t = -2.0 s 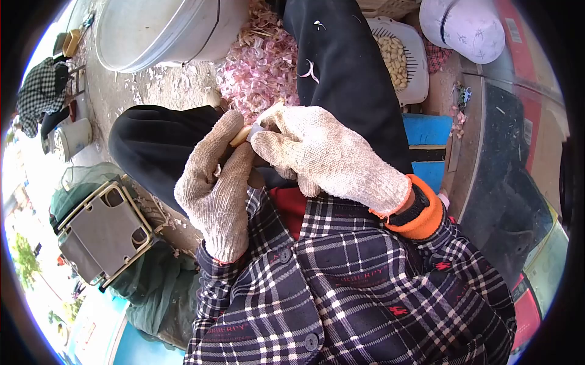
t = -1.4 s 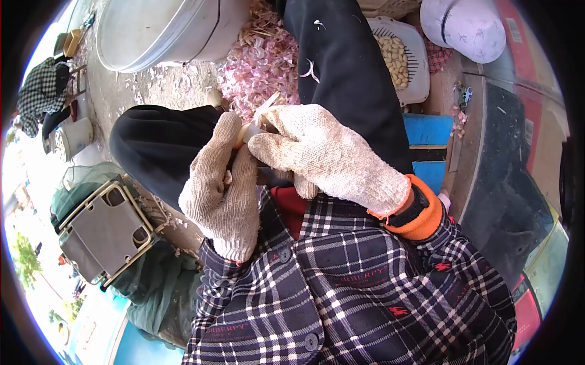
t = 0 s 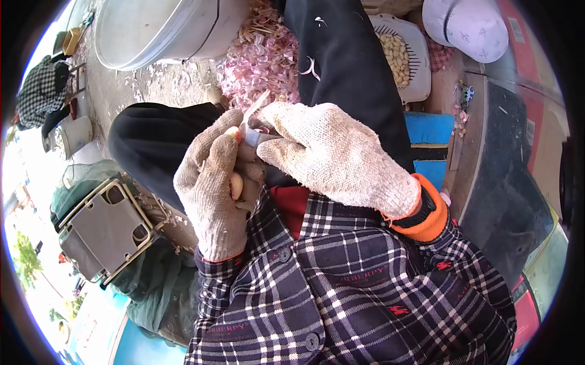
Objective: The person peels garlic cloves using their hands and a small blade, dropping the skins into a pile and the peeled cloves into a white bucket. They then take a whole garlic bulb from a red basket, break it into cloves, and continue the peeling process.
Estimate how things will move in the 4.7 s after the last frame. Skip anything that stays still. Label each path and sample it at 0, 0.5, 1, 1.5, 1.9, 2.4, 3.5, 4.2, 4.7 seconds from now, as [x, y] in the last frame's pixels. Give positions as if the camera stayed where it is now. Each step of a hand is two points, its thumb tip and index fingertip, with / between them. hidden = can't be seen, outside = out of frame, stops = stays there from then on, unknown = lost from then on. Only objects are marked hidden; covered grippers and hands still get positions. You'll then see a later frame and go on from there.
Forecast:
small metal blade: [254, 138] [260, 140] [268, 154] [267, 146] [261, 156] [270, 137] hidden [258, 164] [257, 151]
garlic clove: [234, 134] [246, 141] [248, 156] [247, 146] [241, 162] [231, 164] [244, 180] [242, 174] [247, 179]
garlic clove: [236, 186] [238, 192] [241, 198] [238, 189] [226, 196] [226, 203] [222, 206] [225, 203] [228, 205]
left hand: [226, 132]/[236, 117] [246, 145]/[238, 118] [247, 155]/[256, 131] [212, 138]/[244, 128] [216, 149]/[239, 133] [216, 163]/[233, 132] [230, 158]/[248, 164] [227, 160]/[238, 137] [236, 158]/[248, 161]
right hand: [264, 146]/[259, 126] [264, 155]/[266, 127] [266, 161]/[269, 165] [271, 153]/[276, 143] [263, 162]/[274, 172] [273, 146]/[279, 120] [279, 181]/[272, 170] [272, 180]/[263, 150] [280, 186]/[271, 170]

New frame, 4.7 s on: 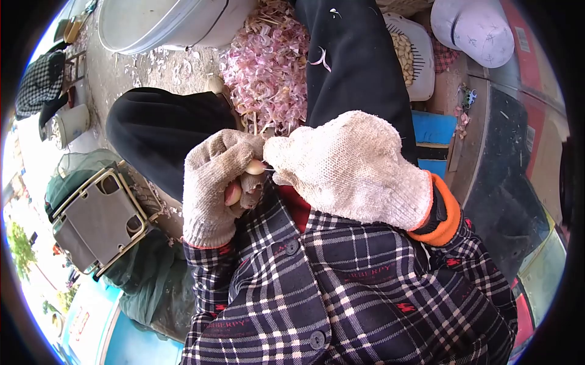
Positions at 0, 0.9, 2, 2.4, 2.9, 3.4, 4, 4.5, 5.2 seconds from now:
small metal blade: [267, 138] [266, 113] [274, 108] [287, 85] [267, 111] [258, 125] [277, 86] [277, 105] [292, 89]
garlic clove: [233, 193] [239, 181] [255, 110] [253, 102] [252, 127] [238, 132] hidden hidden hidden
left hand: [244, 144]/[256, 148] [243, 128]/[253, 117] [252, 116]/[242, 71] [255, 121]/[246, 86] [234, 118]/[245, 107] [207, 118]/[228, 113] [173, 118]/[211, 104] [295, 130]/[278, 97] [262, 112]/[257, 99]
right hand: [289, 175]/[280, 158] [266, 135]/[272, 117] [270, 130]/[273, 119] [264, 114]/[264, 116] [256, 136]/[253, 103] [241, 139]/[244, 117] [259, 113]/[255, 119] [271, 118]/[286, 105] [296, 129]/[281, 121]

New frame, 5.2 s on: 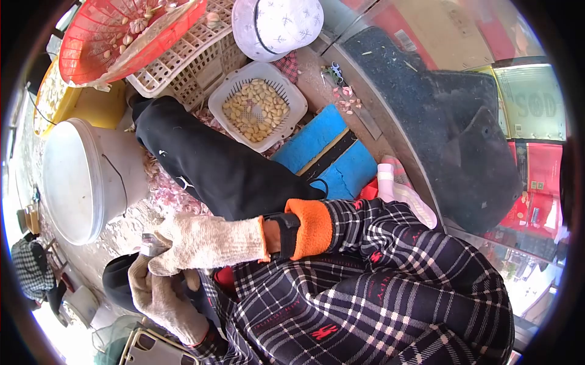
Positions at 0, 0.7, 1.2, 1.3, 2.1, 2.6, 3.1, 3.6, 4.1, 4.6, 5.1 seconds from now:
small metal blade: [150, 245] [328, 86] [167, 212] [165, 242] hidden hidden [168, 248] [169, 266] [156, 254] [152, 248] [152, 238]
garlic clove: hidden hidden [158, 243] [156, 251] [156, 262] [162, 264] [176, 276] [162, 270] [165, 274] [158, 274] [160, 273]
left hand: [152, 260]/[150, 252] [146, 217]/[162, 187] [139, 245]/[150, 226] [138, 253]/[148, 235] [141, 255]/[151, 251] [145, 255]/[156, 253] [162, 268]/[173, 264] [162, 269]/[162, 258] [162, 269]/[163, 257] [148, 277]/[154, 263] [157, 276]/[156, 265]
right hand: [160, 263]/[161, 259] [312, 92]/[309, 98] [171, 222]/[171, 204] [173, 250]/[170, 233] [180, 263]/[172, 254] [185, 265]/[174, 256] [169, 252]/[173, 243] [171, 274]/[172, 263] [163, 269]/[167, 269] [157, 263]/[164, 271] [156, 253]/[163, 256]

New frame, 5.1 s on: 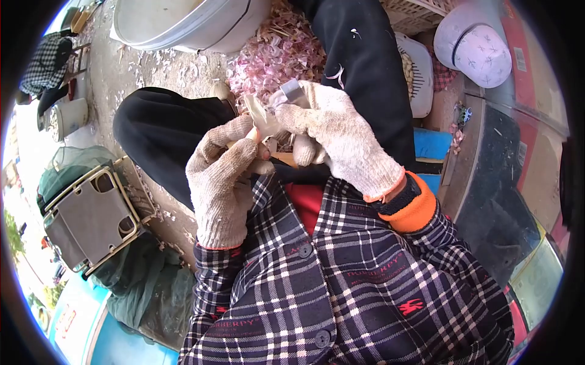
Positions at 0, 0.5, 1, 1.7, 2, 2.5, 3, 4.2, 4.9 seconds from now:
small metal blade: [291, 91] [278, 110] [279, 107] [275, 120] [274, 125] [272, 133] [291, 106] [288, 134] [288, 99]
garlic clove: [253, 136] [248, 144] [244, 127] hidden hidden hidden hidden hidden hidden
garlic clove: hidden hidden hidden [244, 135] [250, 139] [258, 146] [248, 144] [259, 165] [263, 170]
left hand: [250, 137]/[252, 123] [251, 144]/[248, 124] [244, 133]/[245, 112] [245, 143]/[238, 114] [249, 148]/[250, 118] [258, 150]/[257, 124] [226, 140]/[239, 119] [253, 151]/[263, 135] [257, 176]/[256, 147]
right hand: [281, 111]/[279, 120] [267, 134]/[276, 127] [259, 120]/[260, 122] [273, 154]/[266, 131] [281, 156]/[268, 140] [275, 138]/[274, 126] [274, 133]/[279, 122] [266, 143]/[276, 127] [281, 114]/[288, 102]

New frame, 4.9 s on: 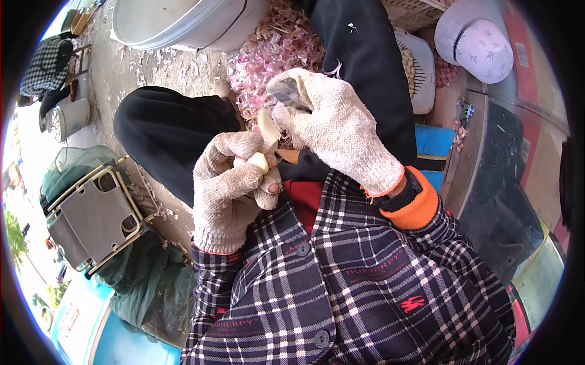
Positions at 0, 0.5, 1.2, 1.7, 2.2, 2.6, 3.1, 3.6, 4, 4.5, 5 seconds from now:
small metal blade: [284, 93] [316, 98] [432, 67] [411, 61] [276, 140] [277, 148] [292, 143] [296, 133] [306, 112] [277, 113] [290, 113]
garlic clove: [258, 163] [247, 138] hidden hidden hidden hidden hidden hidden hidden hidden hidden
garlic clove: hidden hidden [291, 107] [265, 125] [257, 142] [266, 147] [276, 144] [261, 129] [255, 134] [258, 127] [261, 128]
left hand: [252, 169]/[251, 140] [245, 139]/[238, 103] [275, 115]/[278, 99] [239, 104]/[279, 98] [236, 120]/[262, 121] [254, 120]/[270, 130] [262, 114]/[279, 122] [249, 124]/[270, 106] [258, 129]/[258, 111] [241, 123]/[252, 105] [253, 125]/[266, 112]
right hand: [277, 108]/[284, 96] [294, 120]/[292, 113] [420, 74]/[416, 73] [402, 80]/[395, 67] [283, 157]/[288, 127] [286, 164]/[290, 145] [292, 155]/[296, 139] [297, 142]/[304, 132] [302, 128]/[310, 111] [263, 137]/[270, 130] [275, 136]/[275, 130]

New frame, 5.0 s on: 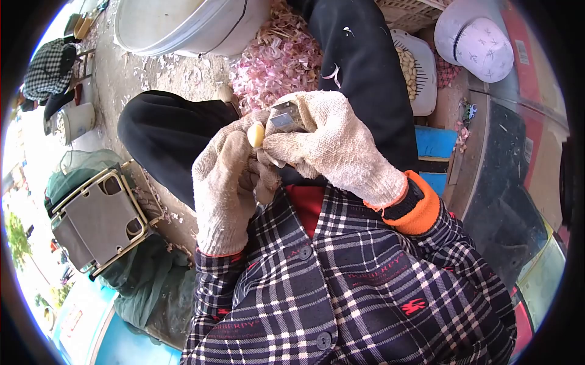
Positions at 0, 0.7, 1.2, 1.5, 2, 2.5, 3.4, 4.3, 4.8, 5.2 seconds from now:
small metal blade: [282, 119] [329, 86] [272, 102] [275, 108] [273, 95] [321, 61] [388, 55] [496, 14] hidden hidden
garlic clove: [256, 134] [237, 142] [239, 144] [244, 135] [209, 131] [215, 129] hidden hidden hidden hidden
left hand: [246, 131]/[261, 118] [210, 134]/[251, 116] [215, 130]/[242, 99] [223, 133]/[255, 104] [195, 132]/[223, 111] [196, 131]/[219, 101] [333, 73]/[343, 22] [280, 12]/[282, 7] [253, 24]/[260, 26] [216, 11]/[229, 17]
right hand: [268, 142]/[269, 136] [292, 117]/[291, 113] [260, 130]/[278, 134] [259, 130]/[262, 129] [273, 96]/[268, 94] [302, 105]/[283, 95] [373, 61]/[362, 74] [481, 8]/[482, 11] unknown

